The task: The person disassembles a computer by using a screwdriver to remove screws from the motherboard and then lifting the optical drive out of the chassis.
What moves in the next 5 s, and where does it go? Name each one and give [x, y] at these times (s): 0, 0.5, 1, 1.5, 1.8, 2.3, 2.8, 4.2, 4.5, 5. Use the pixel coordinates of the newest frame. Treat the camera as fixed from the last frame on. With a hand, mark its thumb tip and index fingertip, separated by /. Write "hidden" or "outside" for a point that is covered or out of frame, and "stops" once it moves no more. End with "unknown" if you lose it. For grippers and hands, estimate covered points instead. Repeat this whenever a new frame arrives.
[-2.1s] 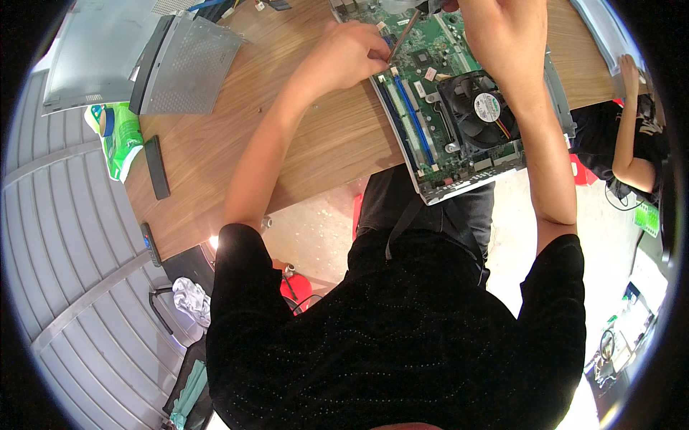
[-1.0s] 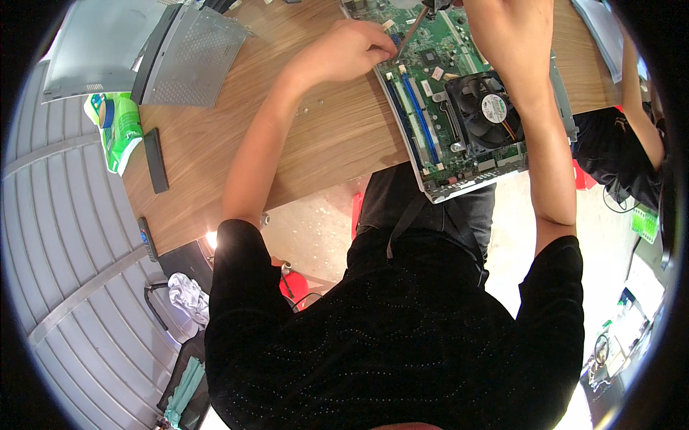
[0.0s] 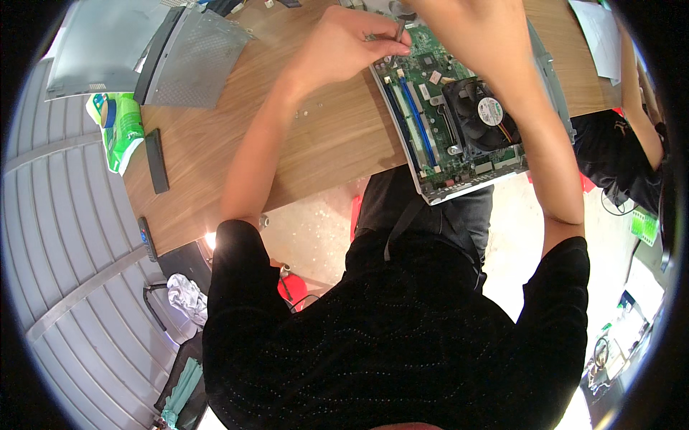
yellow electric screwdriver wrapped in plastic: [404, 11] [399, 5] [392, 6] [391, 1] [395, 4] outside [366, 5] [584, 50] outside [568, 20]
left hand: [395, 54]/[393, 34] [402, 41]/[406, 35] [405, 47]/[406, 36] [397, 40]/[397, 27] [408, 51]/[406, 45] [400, 44]/[402, 37] [399, 49]/[400, 40] [439, 34]/[443, 32] [440, 46]/[442, 39] [421, 42]/[427, 34]

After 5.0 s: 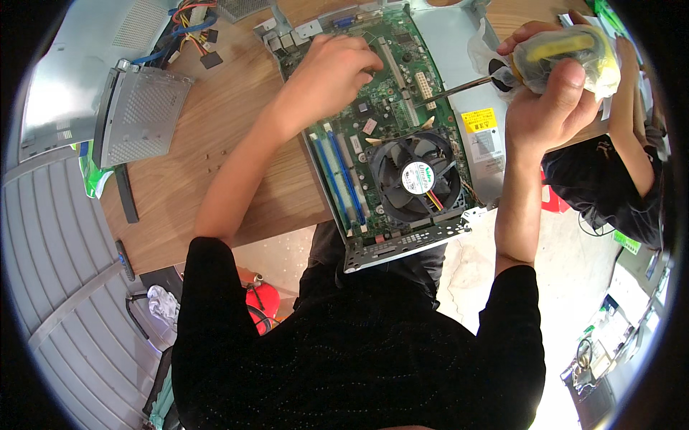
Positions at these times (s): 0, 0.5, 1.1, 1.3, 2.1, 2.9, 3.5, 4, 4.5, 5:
yellow electric screwdriver wrapped in plastic: [547, 60] [551, 60] [554, 65] [552, 65] hidden [552, 65] [529, 27] [521, 32] [476, 11] [439, 22]
left hand: [367, 78]/[374, 68] [385, 89]/[387, 84] [390, 93]/[397, 87] [388, 92]/[392, 86] [386, 90]/[390, 87] [383, 91]/[392, 81] [387, 89]/[389, 81] [388, 89]/[389, 83] [387, 89]/[390, 78] [411, 81]/[414, 59]
right hand: [578, 73]/[559, 16] [580, 70]/[561, 16] [582, 79]/[574, 15] [584, 79]/[573, 12] unknown

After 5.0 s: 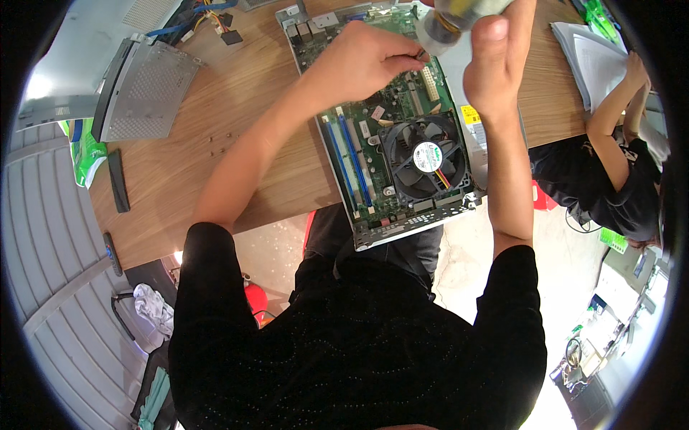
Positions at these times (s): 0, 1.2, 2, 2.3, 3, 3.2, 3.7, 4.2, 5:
yellow electric screwdriver wrapped in plastic: [458, 15] [485, 22] [466, 18] [457, 22] [477, 17] [487, 19] [477, 17] [468, 21] outside
left hand: [415, 72]/[418, 53] [425, 72]/[433, 50] [427, 74]/[426, 54] [421, 79]/[427, 59] [423, 63]/[432, 56] [426, 68]/[436, 63] [423, 74]/[425, 61] [424, 77]/[424, 67] [222, 133]/[220, 124]
right hand: [471, 30]/outside [566, 102]/outside [498, 59]/outside [510, 40]/outside [526, 34]/outside [486, 31]/outside [475, 53]/outside [479, 36]/outside [548, 0]/outside

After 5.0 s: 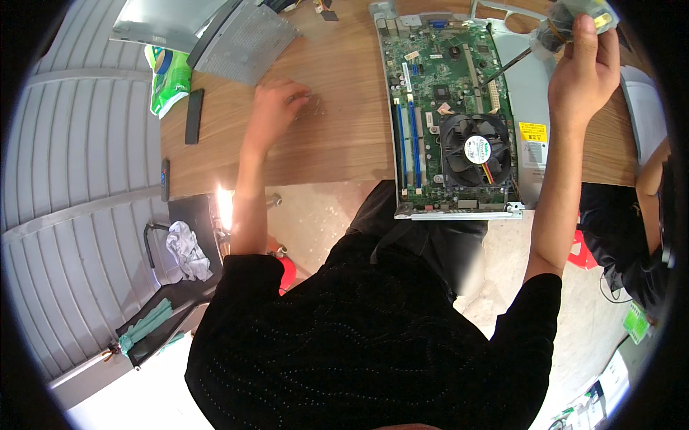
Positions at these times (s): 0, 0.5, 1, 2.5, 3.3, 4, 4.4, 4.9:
yellow electric screwdriver wrapped in plastic: [565, 24] [532, 33] [521, 26] [541, 34] [540, 30] [532, 17] stops
left hand: [304, 99]/[304, 90] [336, 70]/[335, 65] [377, 53]/[374, 53] [476, 38]/[475, 33] [477, 36]/[476, 35] [478, 39]/[480, 38] stops
right hand: [591, 24]/[581, 10] [549, 10]/outside [526, 4]/outside outside/[576, 3] [559, 1]/[577, 5] [553, 3]/[566, 2] [550, 5]/[571, 7] [557, 6]/[577, 8]

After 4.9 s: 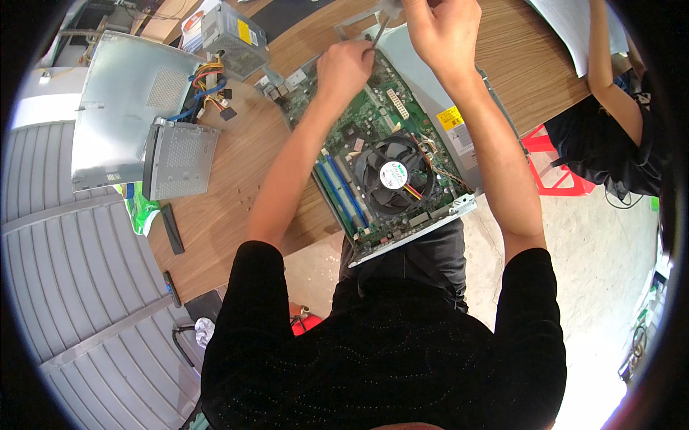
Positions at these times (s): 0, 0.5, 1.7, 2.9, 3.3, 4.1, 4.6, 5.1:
yellow electric screwdriver wrapped in plastic: [389, 9] [391, 9] [395, 12] [397, 13] [395, 13] [379, 18] outside outside
left hand: [371, 52]/[370, 49] [375, 52]/[370, 49] [372, 51]/[369, 47] [372, 51]/[368, 46] [371, 51]/[366, 47] [373, 50]/[369, 45] [366, 10]/[364, 10] [375, 11]/[373, 15]

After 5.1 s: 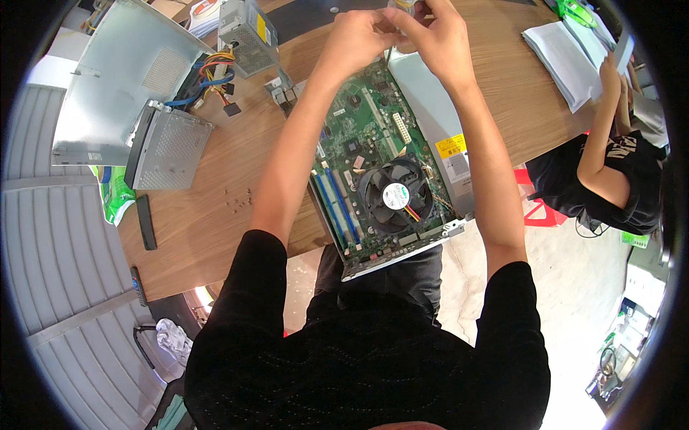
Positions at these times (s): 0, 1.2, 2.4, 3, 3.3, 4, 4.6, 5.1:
yellow electric screwdriver wrapped in plastic: [407, 9] [402, 0] [424, 1] [398, 9] [400, 7] outside outside [414, 16]
left hand: [397, 35]/[393, 38] [401, 43]/[403, 38] [411, 49]/[405, 47] [394, 40]/[388, 39] [395, 39]/[393, 38] [343, 39]/[343, 24] [214, 192]/[211, 186] [236, 169]/[232, 165]
right hand: [399, 14]/[408, 2] [396, 10]/outside [405, 7]/outside [399, 7]/outside [400, 4]/outside [404, 2]/outside outside outside

